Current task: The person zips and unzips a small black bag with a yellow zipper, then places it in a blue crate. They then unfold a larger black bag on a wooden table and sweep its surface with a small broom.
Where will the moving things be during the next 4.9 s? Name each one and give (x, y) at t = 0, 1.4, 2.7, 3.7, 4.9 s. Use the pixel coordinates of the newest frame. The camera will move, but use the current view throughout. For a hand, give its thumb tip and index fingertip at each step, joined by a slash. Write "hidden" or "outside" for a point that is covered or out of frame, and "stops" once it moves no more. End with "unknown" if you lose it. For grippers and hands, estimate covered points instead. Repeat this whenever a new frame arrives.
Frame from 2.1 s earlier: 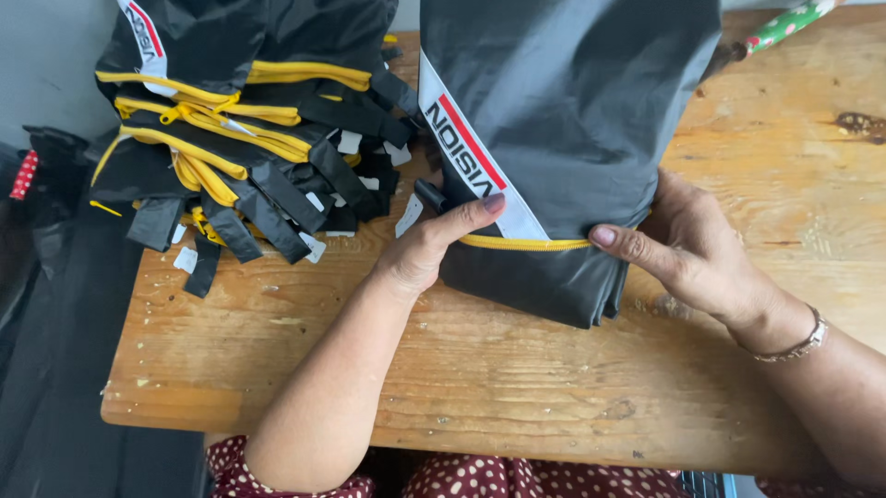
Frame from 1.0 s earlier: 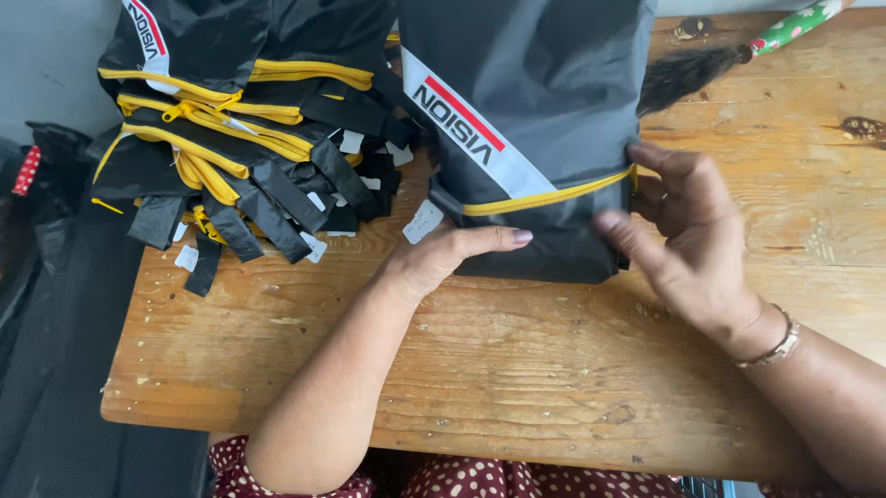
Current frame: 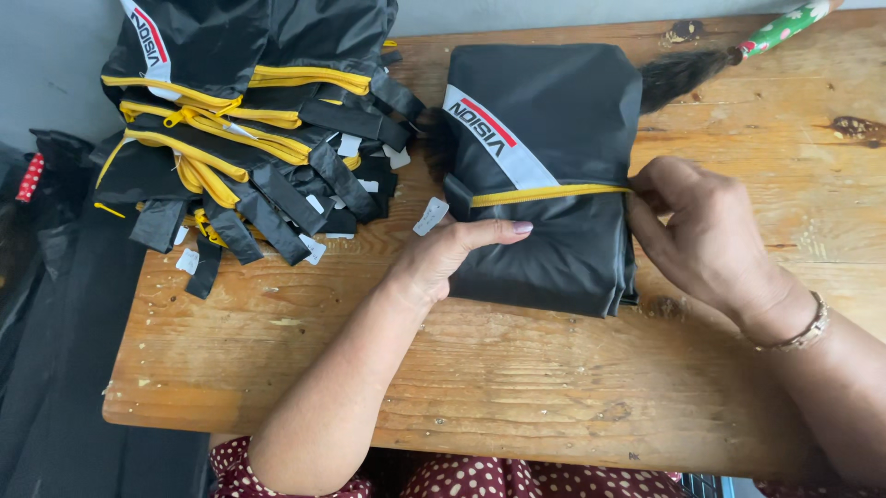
black VISION pouch with yellow zipper: (543, 125) (506, 131) (569, 116) (541, 115) (552, 150)
folded black fabric: (551, 256) (571, 243) (584, 274) (540, 271) (567, 286)
left hand: (528, 230)/(526, 219) (583, 322)/(528, 180) (622, 376)/(540, 187) (498, 195)/(484, 210) (524, 244)/(494, 263)
right hand: (634, 196)/(648, 210) (609, 292)/(606, 171) (618, 267)/(614, 184) (544, 342)/(560, 199) (590, 316)/(583, 239)

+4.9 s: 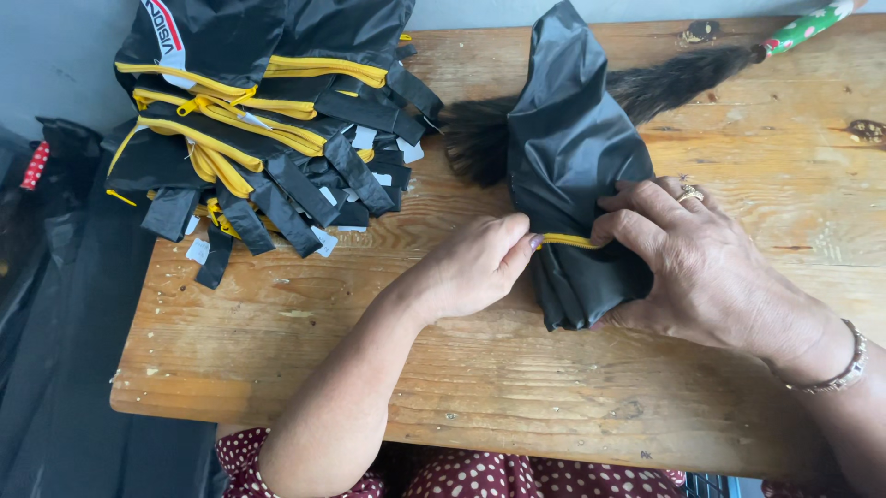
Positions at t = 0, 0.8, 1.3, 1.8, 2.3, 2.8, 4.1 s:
black VISION pouch with yellow zipper: (570, 145) (550, 131) (536, 106) (537, 100) (554, 90) (568, 88) (550, 96)
folded black fabric: (581, 282) (593, 258) (567, 229) (548, 221) (552, 222) (550, 232) (562, 221)
left hand: (539, 239)/(508, 258) (573, 336)/(519, 175) (555, 276)/(506, 151) (531, 258)/(473, 140) (539, 261)/(475, 117) (533, 226)/(479, 113) (549, 269)/(508, 159)
right hand: (604, 314)/(599, 235) (633, 304)/(624, 160) (588, 271)/(616, 188) (629, 252)/(624, 142) (606, 265)/(641, 182) (596, 267)/(629, 191) (599, 261)/(611, 151)

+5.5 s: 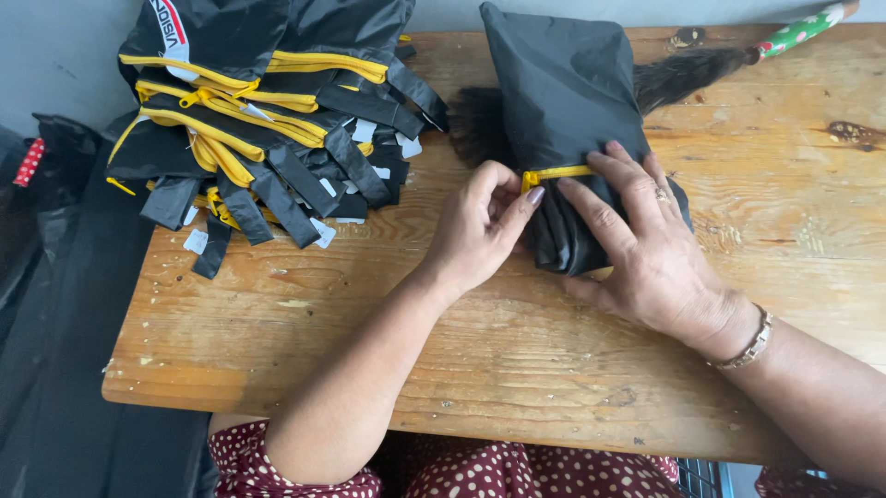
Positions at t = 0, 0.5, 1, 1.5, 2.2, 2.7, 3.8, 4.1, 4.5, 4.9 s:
black VISION pouch with yellow zipper: (570, 100) (555, 113) (541, 127) (535, 130) (553, 98) (547, 114) (553, 116) (553, 113) (554, 128) (551, 129)
folded black fabric: (574, 228) (584, 235) (612, 226) (607, 247) (637, 200) (575, 216) (578, 212) (577, 206) (579, 215) (583, 222)
left hand: (537, 193)/(520, 202) (533, 206)/(517, 216) (544, 238)/(506, 252) (581, 257)/(545, 277) (577, 235)/(528, 191) (556, 226)/(478, 139) (536, 245)/(489, 182) (542, 234)/(501, 186) (543, 228)/(504, 211) (553, 246)/(509, 206)
right hand: (562, 275)/(570, 180) (547, 276)/(556, 205) (573, 248)/(565, 232) (576, 250)/(582, 209) (690, 147)/(703, 129) (633, 198)/(641, 164) (608, 252)/(632, 153) (602, 238)/(631, 168) (602, 232)/(660, 195) (613, 255)/(645, 186)

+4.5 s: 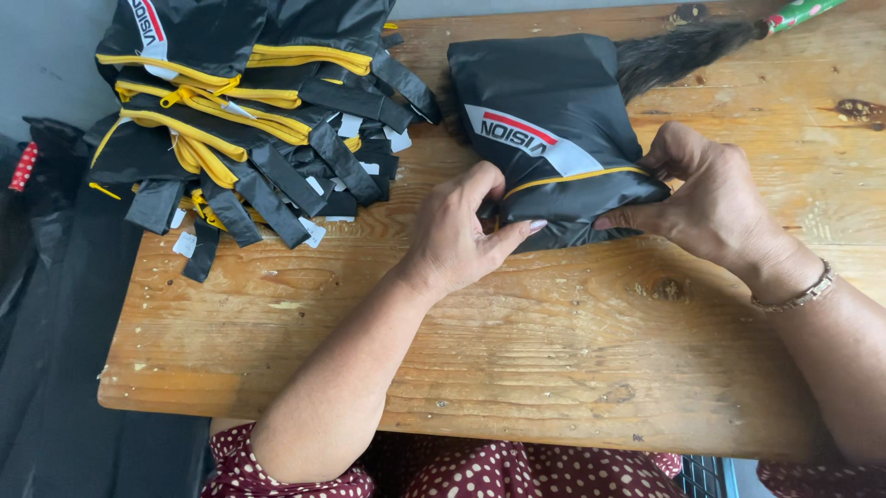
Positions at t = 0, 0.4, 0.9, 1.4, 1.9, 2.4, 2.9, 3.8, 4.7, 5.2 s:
black VISION pouch with yellow zipper: (547, 118) (544, 118) (546, 117) (548, 125) (521, 126) (525, 126) (520, 130) (486, 145) (502, 136) (502, 135)
folded black fabric: (574, 208) (579, 214) (578, 224) (588, 232) (575, 233) (606, 222) (601, 215) (538, 249) (528, 231) (523, 221)
left hand: (537, 223)/(496, 206) (548, 241)/(502, 201) (545, 229)/(531, 207) (546, 220)/(527, 219) (547, 222)/(524, 229) (549, 232)/(547, 255) (548, 229)/(546, 236) (553, 294)/(532, 201) (517, 247)/(519, 206) (517, 226)/(501, 200)
right hand: (599, 223)/(659, 184) (611, 247)/(643, 174) (595, 231)/(615, 179) (585, 236)/(620, 176) (553, 254)/(572, 182) (582, 232)/(595, 185) (573, 237)/(591, 154) (567, 269)/(568, 257) (561, 271)/(575, 272) (558, 268)/(574, 269)

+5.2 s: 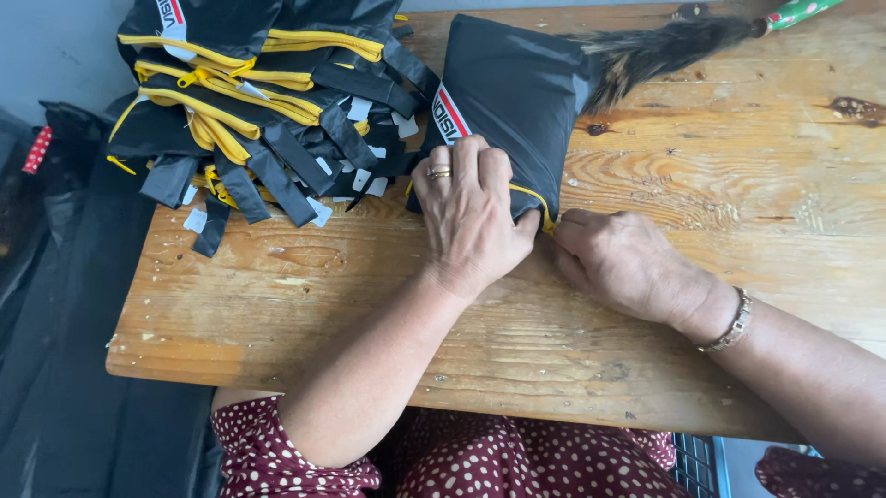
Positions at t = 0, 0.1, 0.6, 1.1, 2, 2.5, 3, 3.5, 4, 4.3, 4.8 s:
black VISION pouch with yellow zipper: (505, 122) (523, 119) (519, 122) (523, 107) (537, 111) (537, 124) (526, 129) (495, 165) (496, 193) (510, 201) (581, 227)
folded black fabric: (523, 206) (518, 209) (507, 208) (540, 192) (547, 191) (565, 205) hidden hidden hidden hidden hidden
left hand: (518, 210)/(503, 182) (522, 215)/(503, 175) (493, 232)/(477, 139) (536, 210)/(498, 158) (513, 189)/(480, 153) (532, 198)/(504, 213) (549, 241)/(514, 268) (551, 275)/(513, 283) (541, 330)/(496, 308) (555, 366)/(502, 330) (590, 434)/(580, 393)
right hand: (557, 254)/(572, 256) (555, 257)/(570, 255) (531, 251)/(548, 166) (562, 202)/(585, 161) (593, 187)/(645, 151) (560, 234)/(551, 143) (570, 215)/(572, 155) (563, 218)/(590, 141) (594, 209)/(577, 146) (619, 209)/(595, 158) (721, 204)/(696, 171)

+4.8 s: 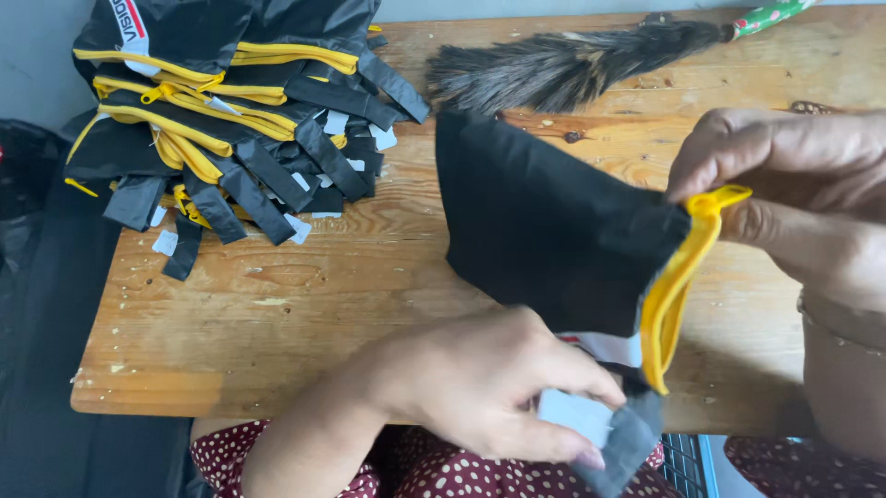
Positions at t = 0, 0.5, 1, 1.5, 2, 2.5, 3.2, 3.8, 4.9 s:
black VISION pouch with yellow zipper: (570, 242) (574, 305) (607, 198) (614, 209) (639, 224) (639, 227) (648, 235) (670, 241) (615, 211)
folded black fabric: hidden hidden (592, 183) (620, 191) (646, 217) (632, 227) (640, 220) (707, 233) (601, 202)
left hand: (590, 451)/(577, 409) (594, 351)/(579, 256) (625, 264)/(551, 185) (596, 303)/(562, 181) (603, 299)/(596, 211) (612, 306)/(602, 192) (613, 310)/(598, 190) (598, 318)/(620, 225) (592, 282)/(584, 190)
right hand: (705, 216)/(679, 184) (640, 333)/(611, 294) (588, 298)/(619, 188) (556, 299)/(554, 218) (569, 290)/(556, 255) (589, 305)/(569, 267) (608, 343)/(576, 307) (579, 323)/(564, 313) (682, 169)/(716, 166)

